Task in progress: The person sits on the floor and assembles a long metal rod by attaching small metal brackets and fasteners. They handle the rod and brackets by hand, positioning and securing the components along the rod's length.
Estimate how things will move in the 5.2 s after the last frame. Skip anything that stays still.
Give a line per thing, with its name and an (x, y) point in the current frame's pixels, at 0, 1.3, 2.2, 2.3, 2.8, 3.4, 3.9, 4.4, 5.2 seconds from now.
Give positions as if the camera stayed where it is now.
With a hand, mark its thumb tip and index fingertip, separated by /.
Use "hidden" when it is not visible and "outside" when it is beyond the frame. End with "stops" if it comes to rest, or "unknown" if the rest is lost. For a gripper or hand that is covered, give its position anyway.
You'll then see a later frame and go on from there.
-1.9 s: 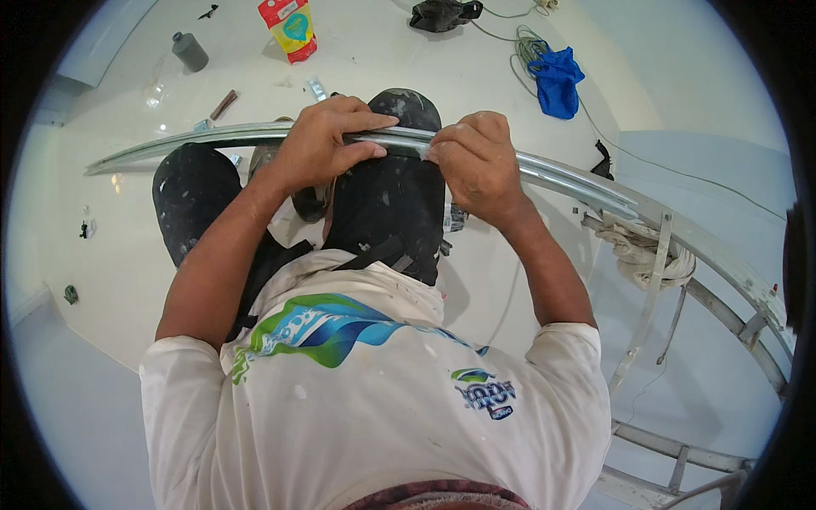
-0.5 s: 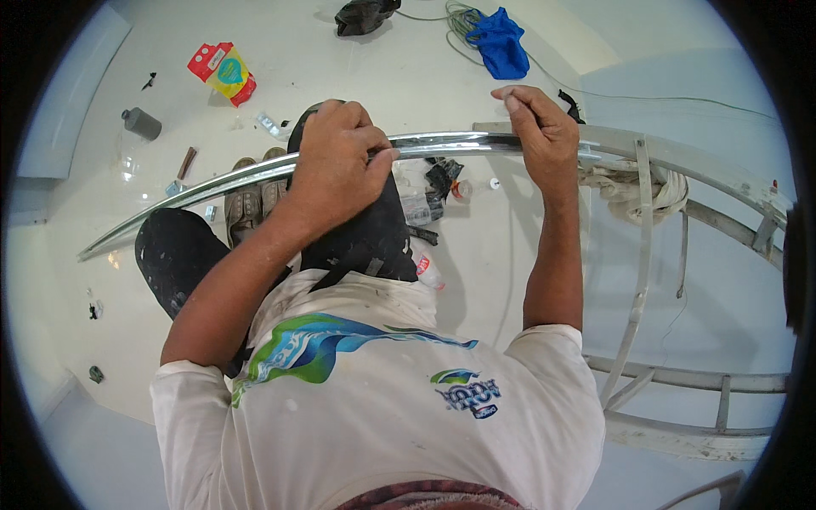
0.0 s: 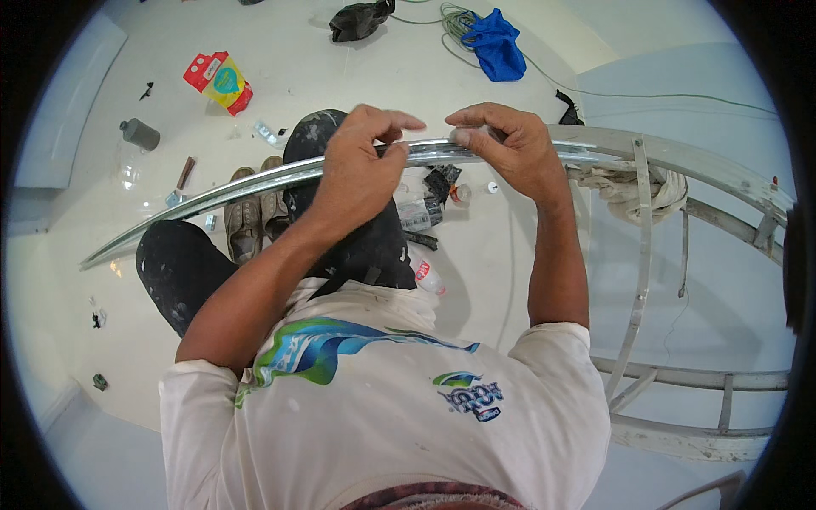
long shiny metal rail: (329, 164) (326, 164) (334, 164) (335, 162) (331, 163) (320, 167) (304, 167) (296, 161) (333, 166)
piece of clear tape: (440, 148) (426, 141) (456, 113) (458, 110) (449, 129) (393, 159) (404, 164) (380, 243) (563, 147)
left hand: (411, 151)/(419, 135) (426, 126)/(426, 126) (406, 163)/(402, 159) (407, 163)/(404, 159) (398, 178)/(398, 174) (381, 172)/(379, 162) (345, 186)/(342, 153) (347, 171)/(346, 145) (412, 168)/(434, 163)
right hand: (465, 133)/(454, 120) (429, 140)/(430, 132) (451, 121)/(444, 94) (449, 122)/(442, 96) (446, 136)/(437, 115) (412, 178)/(402, 161) (411, 181)/(401, 168) (401, 225)/(393, 221) (559, 153)/(564, 155)

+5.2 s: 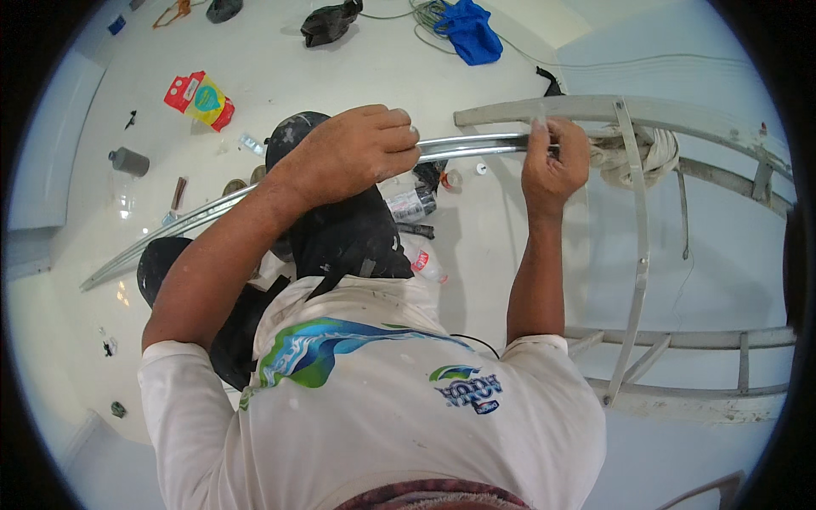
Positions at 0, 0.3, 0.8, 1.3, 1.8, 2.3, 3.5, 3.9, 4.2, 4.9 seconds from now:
long shiny metal rail: (312, 167) (313, 167) (315, 171) (311, 181) (316, 185) (304, 187) stops
piece of clear tape: (541, 117) (531, 116) (530, 112) (529, 134) (539, 150) (425, 226) (339, 226) (335, 240) (348, 246) (299, 242)
left hand: (391, 158)/(412, 150) (390, 158)/(407, 150) (391, 150)/(401, 142) (393, 150)/(391, 151) (410, 147)/(401, 149) (400, 220)/(414, 214) (332, 237)/(340, 223) (334, 252)/(342, 246) (332, 246)/(334, 249) (285, 248)/(306, 239)
right hand: (537, 125)/(542, 125) (530, 125)/(533, 126) (531, 122)/(533, 123) (526, 135)/(530, 134) (539, 144)/(543, 134) (411, 221)/(416, 198) (352, 227)/(348, 216) (346, 235)/(342, 228) (351, 242)/(338, 230) (315, 272)/(310, 236)

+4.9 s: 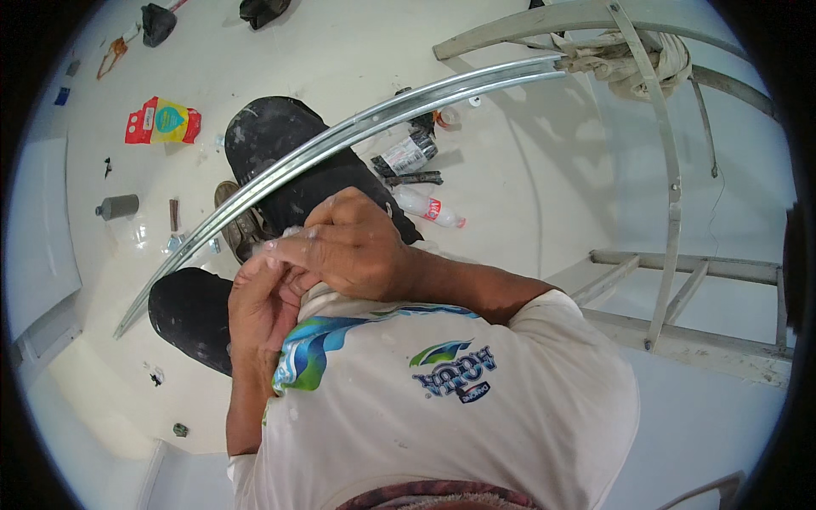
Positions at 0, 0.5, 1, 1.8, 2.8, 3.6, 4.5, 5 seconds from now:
long shiny metal rail: (296, 163) (296, 163) (296, 163) (285, 175) (270, 158) stops
piece of clear tape: (278, 245) (318, 264) (307, 210) hidden hidden hidden hidden hidden
left hand: (269, 253)/(290, 234) (302, 272)/(266, 193) (297, 204)/(318, 180) (349, 119)/(351, 108) (349, 121)/(349, 89) (354, 120)/(357, 87) (350, 124)/(353, 88) (348, 126)/(351, 95)
right hand: (301, 273)/(278, 243) (328, 271)/(295, 248) (326, 237)/(318, 220) (442, 156)/(451, 154) (370, 105)/(372, 96) (376, 102)/(383, 89) (385, 99)/(405, 87) (406, 100)/(412, 97)

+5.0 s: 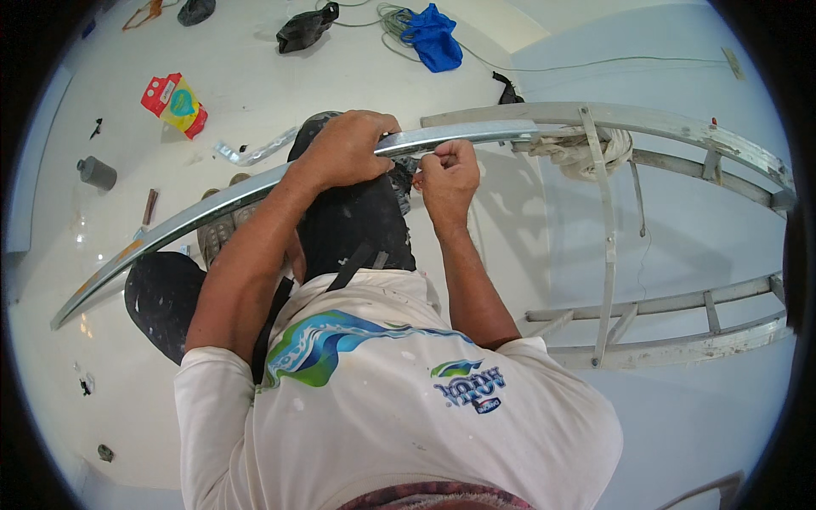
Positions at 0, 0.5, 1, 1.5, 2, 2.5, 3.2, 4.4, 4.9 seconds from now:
long shiny metal rail: (274, 177) (274, 177) (276, 176) (281, 168) (284, 173) (286, 173) (246, 196) (174, 247) (180, 231)
dark utility knife: (406, 229) (406, 229) (406, 229) (406, 229) (406, 229) (406, 229) (406, 229) (406, 229) (385, 235)
left hand: (384, 164)/(391, 141) (383, 162)/(390, 142) (383, 162)/(394, 139) (380, 159)/(383, 135) (374, 165)/(378, 141) (367, 168)/(372, 146) (383, 180)/(372, 164) (122, 292)/(121, 267) (139, 276)/(141, 239)
right hand: (428, 157)/(434, 156) (422, 153)/(423, 163) (424, 154)/(419, 161) (421, 143)/(410, 159) (434, 155)/(431, 145) (430, 142)/(418, 143) (486, 113)/(494, 110) (487, 144)/(488, 130) (398, 232)/(405, 245)

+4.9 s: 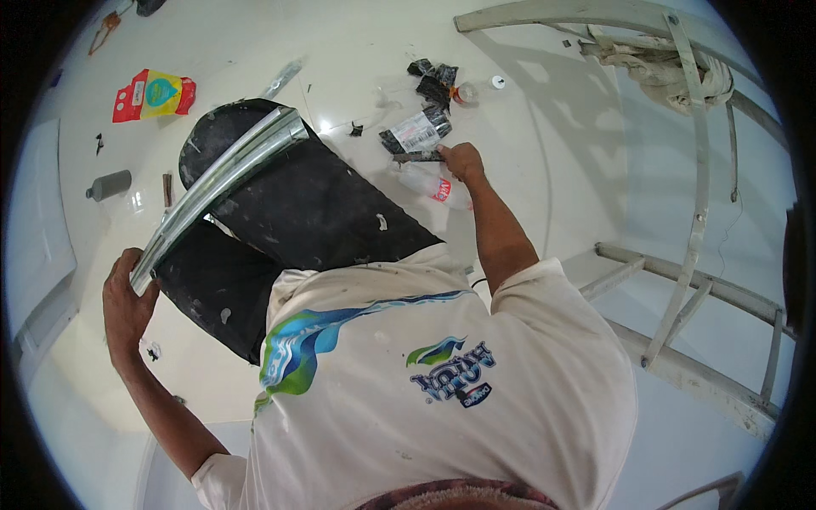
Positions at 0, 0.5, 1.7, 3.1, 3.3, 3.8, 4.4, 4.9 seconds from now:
long shiny metal rail: (176, 223) (191, 271) (201, 259) (181, 288) (178, 277) (172, 279) (183, 276) (177, 283)
dark utility knife: (420, 157) (416, 156) (475, 193) (586, 58) (482, 66) (197, 262) (425, 158) (463, 145)
left hand: (148, 282)/(140, 252) (163, 304)/(155, 289) (153, 302)/(147, 255) (221, 255)/(225, 234) (204, 262)/(208, 236) (190, 264)/(194, 241) (186, 266)/(176, 257) (209, 272)/(192, 270)
right hand: (436, 151)/(446, 165) (432, 152)/(429, 146) (466, 213)/(472, 205) (589, 71)/(590, 76) (504, 93)/(495, 32) (228, 246)/(203, 248) (503, 151)/(471, 142) (461, 158)/(466, 152)

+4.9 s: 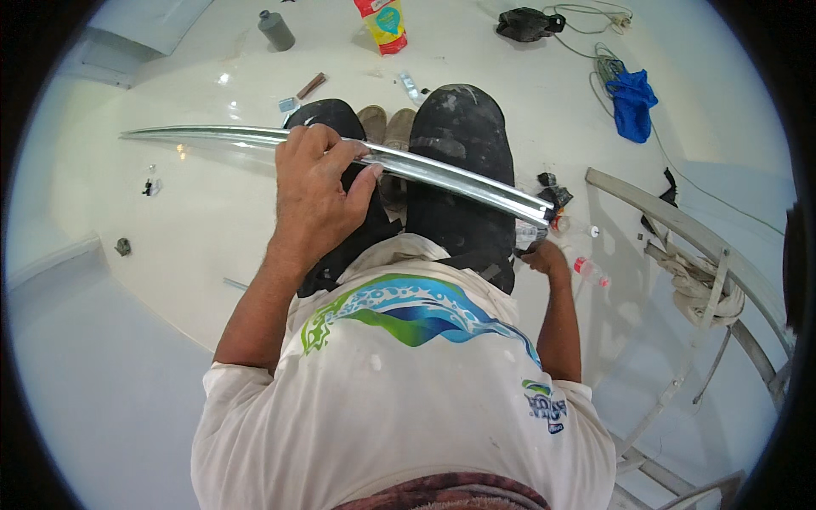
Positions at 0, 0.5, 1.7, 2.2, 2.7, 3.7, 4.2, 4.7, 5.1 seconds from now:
long shiny metal rail: (334, 147) (340, 146) (324, 146) (325, 134) (331, 131) (352, 138) stops
dark utility knife: (529, 250) hidden hidden hidden hidden (516, 271) stops
scrap of clear tape: hidden hidden (384, 167) (398, 155) (439, 185) (692, 283) (540, 211) (564, 220) (537, 237)
left hand: (369, 168)/(363, 152) (375, 169)/(372, 152) (372, 181)/(371, 173) (378, 156)/(382, 127) (376, 150)/(383, 125) (376, 161)/(374, 130) (376, 164)/(376, 123) (371, 155)/(377, 132) (368, 144)/(384, 120)
right hand: (524, 258)/(528, 257) (487, 266)/(486, 264) (394, 185)/(387, 165) (412, 177)/(402, 160) (451, 191)/(447, 186) (718, 284)/(715, 279) (532, 219)/(547, 220) (570, 209)/(561, 220) (533, 246)/(533, 236)

